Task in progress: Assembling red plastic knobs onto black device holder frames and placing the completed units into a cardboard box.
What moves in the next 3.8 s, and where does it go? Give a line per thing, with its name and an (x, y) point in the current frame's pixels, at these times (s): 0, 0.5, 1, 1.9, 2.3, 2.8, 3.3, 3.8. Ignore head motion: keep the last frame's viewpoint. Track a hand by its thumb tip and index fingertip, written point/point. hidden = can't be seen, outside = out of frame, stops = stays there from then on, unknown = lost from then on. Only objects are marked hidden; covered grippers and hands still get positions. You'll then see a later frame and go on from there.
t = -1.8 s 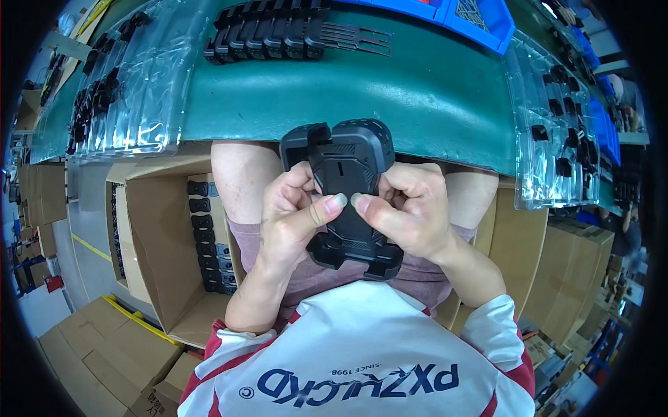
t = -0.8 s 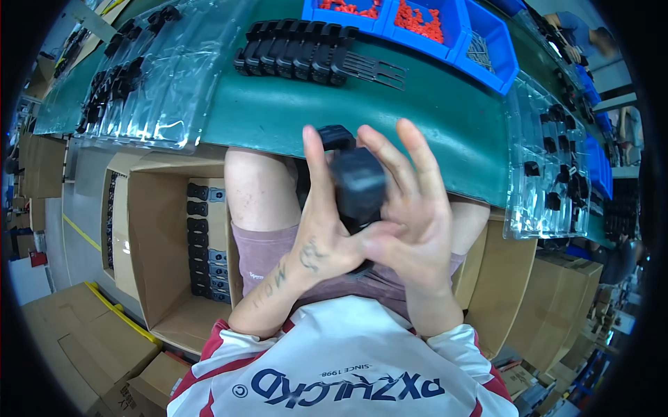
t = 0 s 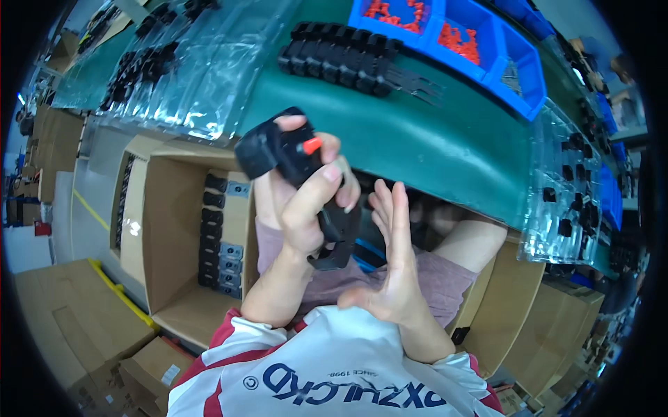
assembled black phone holder: (305, 175) (556, 63) hidden hidden hidden hidden hidden hidden
black holder base plate: (238, 189) (238, 189) (238, 189) (237, 191) (258, 218) (265, 214) (420, 241) (409, 227)
red plastic push button: hidden hidden hidden hidden (465, 81) (385, 190) (419, 236) (417, 206)
black corner clamp with metal arm: (549, 195) (549, 195) (549, 195) (549, 195) (549, 195) (549, 195) (549, 195) (574, 188)
left hand: (334, 175)/(295, 118) (326, 236)/(325, 168) (238, 253)/(236, 234) (251, 198)/(250, 192) (263, 229)/(262, 224) (248, 222)/(273, 189) (402, 264)/(412, 224) (411, 237)/(416, 199)
right hand: (329, 286)/(397, 189) (586, 121)/(563, 90) outside (463, 1)/outside (472, 79)/(459, 70) (389, 198)/(388, 182) (419, 240)/(437, 213) (575, 198)/(578, 183)

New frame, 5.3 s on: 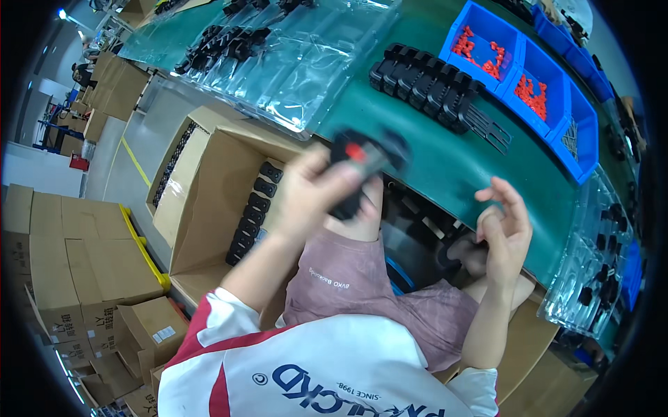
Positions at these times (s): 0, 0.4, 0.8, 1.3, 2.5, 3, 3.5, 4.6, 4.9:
black holder base plate: (351, 175) (228, 48) (266, 61) (432, 251) (436, 268) (406, 244) (413, 213) (448, 221) (449, 224)
red plastic push button: (355, 152) (224, 36) (250, 29) (447, 241) (454, 260) (420, 225) (420, 186) (458, 189) (459, 193)
black corner clamp with metal arm: (394, 149) (252, 36) outside (488, 256) (482, 277) (450, 228) (449, 173) (496, 182) (500, 184)
black corner clamp with metal arm: hidden hidden (310, 24) (541, 207) (465, 233) (413, 199) (403, 159) (437, 157) (436, 159)
wide black clamp with slotted metal plate: (461, 107) (461, 107) (461, 107) (461, 107) (461, 107) (461, 107) (501, 183) (432, 272) (432, 279)
left hand: (355, 176)/(354, 160) (226, 38)/(228, 41) (268, 53)/(273, 40) (431, 259)/(441, 244) (435, 275)/(438, 268) (407, 229)/(394, 243) (410, 195)/(396, 213) (436, 236)/(448, 208) (432, 253)/(448, 212)
right hand: (476, 224)/(487, 185) (477, 204)/(487, 182) (476, 210)/(483, 192) (540, 225)/(548, 197) (477, 241)/(471, 219) (439, 174)/(439, 150) (498, 213)/(515, 196) (440, 284)/(446, 281) (449, 294)/(471, 274)

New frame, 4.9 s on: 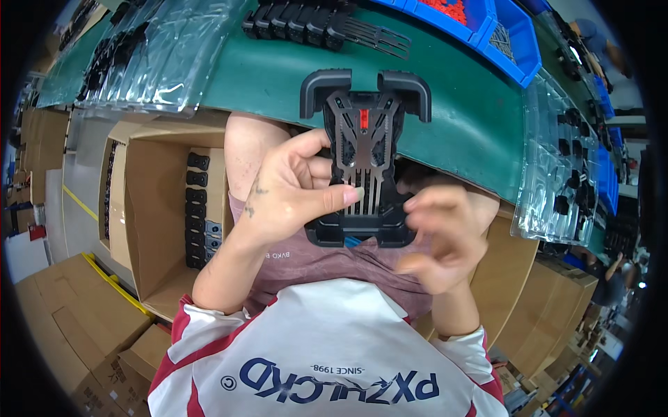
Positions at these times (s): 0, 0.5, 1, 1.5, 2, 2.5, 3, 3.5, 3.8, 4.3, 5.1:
black holder base plate: (362, 158) (363, 189) (295, 174) (315, 183) (341, 171) (359, 183) (360, 190) (364, 190) (363, 191) (364, 189) (366, 186)
red plastic push button: (364, 119) (366, 149) (291, 138) (317, 150) (342, 131) (365, 144) (368, 151) (372, 151) stops
black corner clamp with metal arm: (407, 91) (420, 125) (333, 108) (358, 126) (387, 95) (412, 112) (419, 117) (414, 130) (409, 129) (411, 122) (416, 113)
black corner clamp with metal arm: (323, 88) (316, 109) (244, 110) (278, 120) (306, 96) (335, 105) (338, 112) (343, 113) stops
wide black clamp with slotted metal plate: (360, 228) (356, 265) (300, 249) (313, 252) (334, 246) (350, 261) (349, 270) (352, 269) stops
small red gear knob: hidden hidden hidden hidden (461, 65) (384, 167) (344, 193) (344, 195) (344, 196) (346, 197) (353, 191)
left hand: (352, 198)/(356, 145) (349, 217)/(293, 89) (281, 207)/(225, 103) (296, 211)/(250, 112) (314, 202)/(271, 103) (336, 221)/(301, 112) (339, 229)/(307, 111) (345, 224)/(300, 111) (340, 229)/(310, 113) unknown
right hand: (390, 240)/(405, 212) (368, 207)/(392, 112) outside outside (470, 69)/(456, 56) (381, 183)/(390, 153) (347, 208)/(350, 197) unknown

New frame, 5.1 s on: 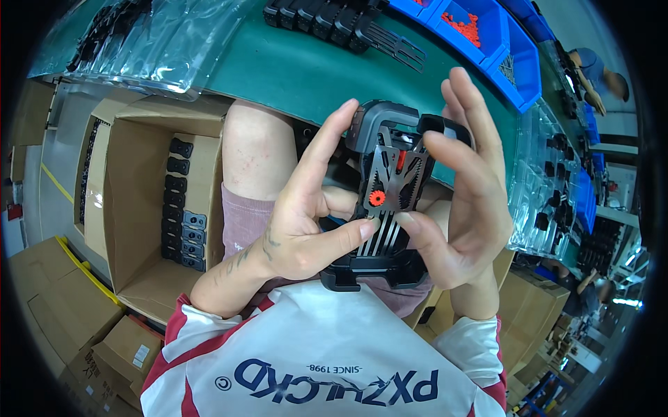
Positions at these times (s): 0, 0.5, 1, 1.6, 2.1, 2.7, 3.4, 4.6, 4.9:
black holder base plate: (390, 193) (386, 193) (380, 198) (360, 197) (338, 162) (345, 202) (374, 207) (394, 229) (369, 197)
red plastic push button: (401, 160) (398, 158) (393, 158) (368, 158) (340, 124) (351, 165) (380, 174) (399, 202) (370, 166)
black corner clamp with metal arm: (446, 130) (437, 137) (435, 140) (428, 133) (384, 87) (407, 136) (433, 149) (441, 187) (412, 146)
black corner clamp with metal arm: (378, 118) (379, 119) (385, 127) (329, 119) (307, 81) (312, 128) (344, 129) (370, 182) (337, 136)
wide black clamp with slotted metal plate: (374, 271) (372, 270) (374, 263) (346, 275) (335, 246) (337, 275) (367, 284) (393, 277) (374, 259)
small red gear knob: (377, 197) (372, 195) (371, 195) (342, 200) (324, 163) (328, 206) (358, 214) (379, 234) (356, 202)
small red gear knob: hidden hidden hidden hidden hidden (475, 102) (420, 228) (400, 233) (382, 201)
left hand: (367, 226)/(337, 110) (361, 229)/(341, 114) (354, 223)/(335, 119) (334, 225)/(298, 100) (315, 194)/(276, 89) (323, 224)/(280, 116) (349, 240)/(309, 126) (362, 247)/(346, 141) (345, 226)/(310, 122)
right hand: (395, 217)/(405, 176) (384, 205)/(380, 185) (363, 208)/(386, 178) (480, 29)/(484, 15) (447, 14)/(449, 15) (480, 108)/(472, 98) (411, 237)/(425, 212) (403, 235)/(417, 233) (435, 191)/(436, 179)

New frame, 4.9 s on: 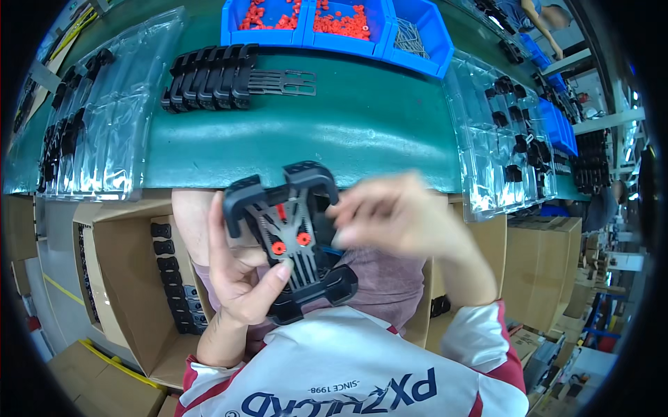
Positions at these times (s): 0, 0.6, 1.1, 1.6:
black holder base plate: (290, 240) (279, 249) (274, 249) (268, 248)
red plastic push button: (281, 212) (269, 222) (264, 221) (259, 221)
black corner clamp with metal arm: (314, 177) (297, 188) (290, 188) (281, 188)
black corner clamp with metal arm: (242, 198) (230, 206) (226, 206) (220, 206)
wide black clamp with slotted metal plate: (313, 293) (300, 306) (297, 306) (295, 305)
small red gear knob: (279, 248) (268, 257) (263, 256) (258, 255)
small red gear knob: (304, 239) (292, 250) (288, 249) (281, 248)
left hand: (281, 270)/(214, 196) (268, 273)/(202, 206) (265, 275)/(203, 208) (262, 272)/(195, 205)
right hand: (348, 212)/(348, 199) (412, 32)/(411, 29) (416, 25)/(409, 20) (412, 29)/(409, 28)

